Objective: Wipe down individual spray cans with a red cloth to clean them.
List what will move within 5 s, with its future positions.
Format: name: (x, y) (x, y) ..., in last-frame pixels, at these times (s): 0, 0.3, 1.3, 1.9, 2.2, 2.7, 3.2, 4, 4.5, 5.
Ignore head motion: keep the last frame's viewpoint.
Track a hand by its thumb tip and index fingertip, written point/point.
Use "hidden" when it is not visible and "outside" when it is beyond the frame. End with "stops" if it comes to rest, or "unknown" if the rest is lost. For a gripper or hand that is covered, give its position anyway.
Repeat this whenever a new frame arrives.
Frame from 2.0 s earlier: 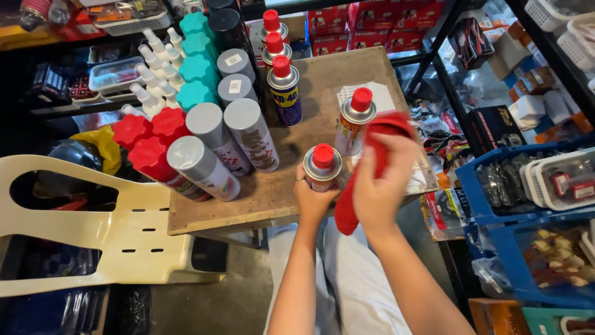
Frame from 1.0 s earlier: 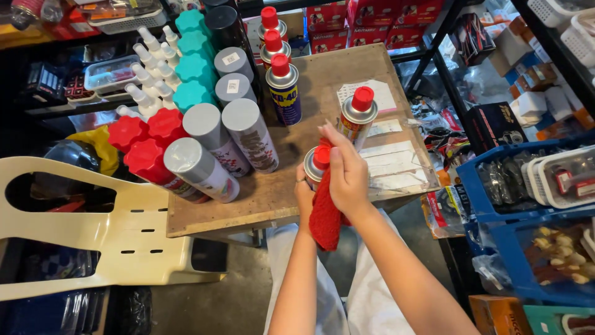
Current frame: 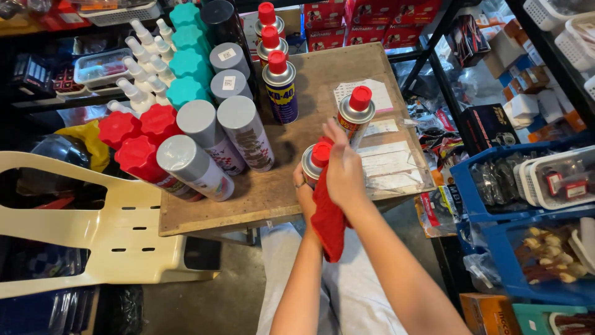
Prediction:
spray can with red cap: (316, 165) (317, 166) (315, 162) (312, 175) (321, 176) (322, 178) (318, 178) (319, 182) (321, 181) (324, 174)
red cloth: (326, 212) (331, 212) (320, 196) (339, 215) (348, 207) (353, 196) (347, 203) (351, 203) (359, 198) (353, 204)
left hand: (335, 175)/(312, 159) (336, 172)/(306, 160) (349, 183)/(311, 163) (343, 184)/(310, 166) (342, 189)/(310, 171) (339, 192)/(310, 173) (341, 185)/(312, 172) (344, 187)/(313, 173) (342, 202)/(316, 168) (332, 199)/(301, 159)
right hand: (345, 146)/(327, 124) (336, 159)/(329, 129) (323, 206)/(335, 156) (351, 162)/(316, 142) (356, 144)/(317, 137) (321, 124)/(294, 151) (355, 141)/(305, 136) (346, 136)/(299, 161) (315, 126)/(291, 174) (328, 124)/(304, 157)

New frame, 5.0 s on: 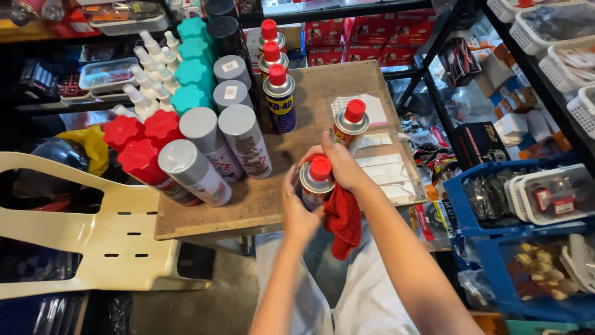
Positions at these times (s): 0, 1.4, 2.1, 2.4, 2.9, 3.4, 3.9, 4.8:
spray can with red cap: (316, 182) (324, 198) (332, 189) (326, 183) (323, 173) (327, 181) (326, 178) (329, 175)
red cloth: (343, 212) (361, 163) (365, 187) (357, 197) (364, 204) (342, 216) (339, 214) (387, 210)
left hand: (323, 207)/(294, 167) (349, 208)/(326, 179) (343, 212)/(332, 179) (343, 202)/(324, 168) (337, 202)/(324, 173) (349, 192)/(320, 169) (344, 186)/(322, 166) (343, 192)/(316, 165)
right hand: (321, 134)/(297, 165) (259, 188)/(276, 179) (322, 118)/(285, 160) (360, 135)/(317, 132) (301, 190)/(355, 159) (352, 167)/(347, 144) (346, 169)/(348, 142) (426, 192)/(420, 180)

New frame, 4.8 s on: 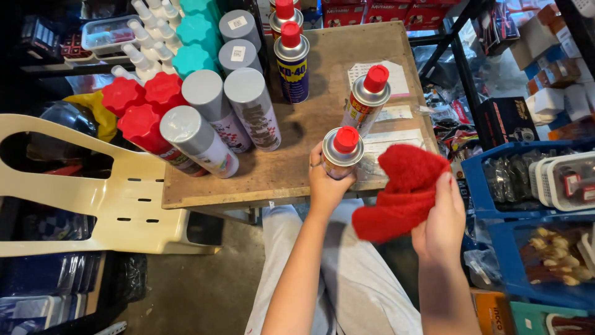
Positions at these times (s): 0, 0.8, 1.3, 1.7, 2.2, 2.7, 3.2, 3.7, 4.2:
spray can with red cap: (341, 154) (334, 158) (336, 157) (339, 157) (340, 157) (343, 155) (345, 163) (353, 158) (362, 151)
red cloth: (403, 194) (351, 179) (353, 180) (359, 175) (359, 173) (369, 176) (371, 174) (374, 176) (373, 144)
left hand: (356, 172)/(329, 142) (363, 172)/(335, 147) (355, 175)/(328, 146) (356, 172)/(328, 147) (358, 182)/(333, 144) (357, 178)/(333, 141) (363, 176)/(338, 139) (363, 176)/(347, 153) (360, 172)/(344, 147)
right hand: (449, 176)/(443, 162) (344, 185)/(383, 146) (380, 142)/(389, 119) (378, 111)/(349, 95) (395, 140)/(375, 119) (409, 119)/(363, 106) (315, 92)/(310, 151) (284, 138)/(322, 163) (315, 148)/(305, 131)

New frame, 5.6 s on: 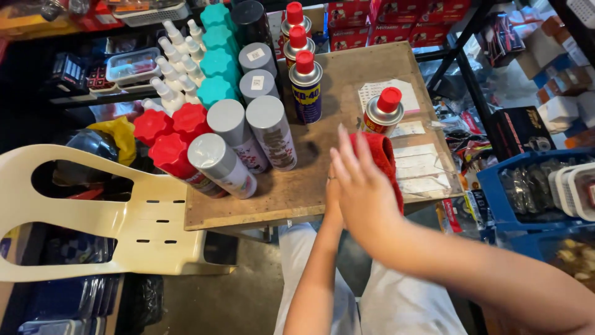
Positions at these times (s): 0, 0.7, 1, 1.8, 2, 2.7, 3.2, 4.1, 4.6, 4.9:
spray can with red cap: hidden (342, 179) (348, 169) (347, 168) (344, 171) (353, 166) (351, 169) (346, 171) (347, 190) (352, 192)
red cloth: (384, 163) (376, 142) (382, 172) (385, 177) (373, 176) (336, 229) (394, 193) (365, 179) (368, 196) (369, 195)
left hand: (355, 168)/(339, 148) (362, 185)/(338, 159) (362, 185)/(340, 153) (361, 187)/(340, 153) (361, 190)/(338, 155) (360, 193)/(337, 164) (365, 192)/(340, 157) (359, 193)/(339, 157) (368, 212)/(337, 162) (351, 190)/(341, 154)
right hand: (341, 198)/(340, 166) (310, 176)/(327, 132) (308, 139)/(345, 114) (329, 136)/(365, 148) (376, 147)/(372, 158) (327, 209)/(335, 208) (408, 179)/(394, 173) (369, 158)/(358, 150) (369, 191)/(369, 183) (368, 194)/(370, 183)

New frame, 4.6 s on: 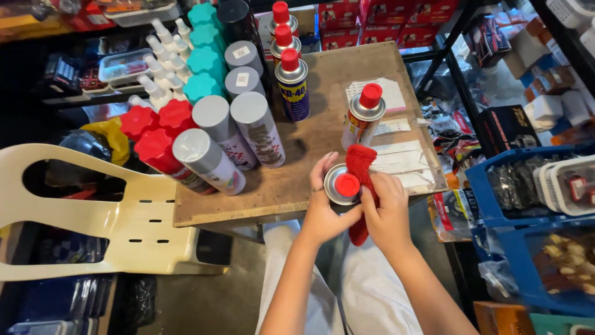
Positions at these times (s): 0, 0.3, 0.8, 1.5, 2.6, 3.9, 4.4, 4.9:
red cloth: (363, 191) (364, 190) (368, 223) (356, 195) (384, 222) (388, 218) (371, 186) (369, 223)
left hand: (362, 207)/(332, 157) (343, 183)/(335, 148) (361, 187)/(329, 162) (358, 183)/(320, 146) (333, 180)/(320, 136) (349, 186)/(348, 158) (349, 189)/(344, 155) (342, 185)/(333, 145)
right hand: (364, 186)/(364, 178) (363, 189)/(365, 178) (369, 197)/(356, 190) (360, 181)/(348, 178) (404, 204)/(395, 194) (409, 189)/(403, 185) (362, 180)/(377, 166) (361, 204)/(363, 185)

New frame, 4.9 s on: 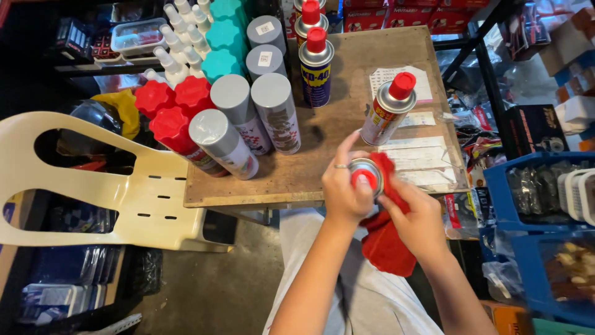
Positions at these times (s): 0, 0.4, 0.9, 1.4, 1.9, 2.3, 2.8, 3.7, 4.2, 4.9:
spray can with red cap: (364, 176) (370, 175) (370, 186) (368, 182) (362, 174) (370, 179) (364, 181) (369, 170) (370, 164) (377, 171)
red cloth: (388, 220) (395, 193) (395, 205) (422, 202) (383, 206) (390, 206) (395, 217) (401, 199) (405, 197) (405, 191)
left hand: (366, 179)/(357, 134) (377, 180)/(368, 134) (371, 186)/(366, 137) (366, 179)/(363, 141) (368, 179)/(360, 141) (380, 186)/(366, 144) (373, 188)/(344, 142) (375, 167)/(346, 130) (371, 157)/(350, 119) (413, 197)/(359, 156)
right hand: (380, 198)/(384, 179) (421, 178)/(404, 154) (387, 191)/(374, 146) (409, 173)/(425, 170) (397, 178)/(377, 167) (386, 156)/(378, 155) (394, 190)/(378, 167) (383, 160)/(382, 145) (387, 155)/(385, 141) (394, 153)/(391, 138)

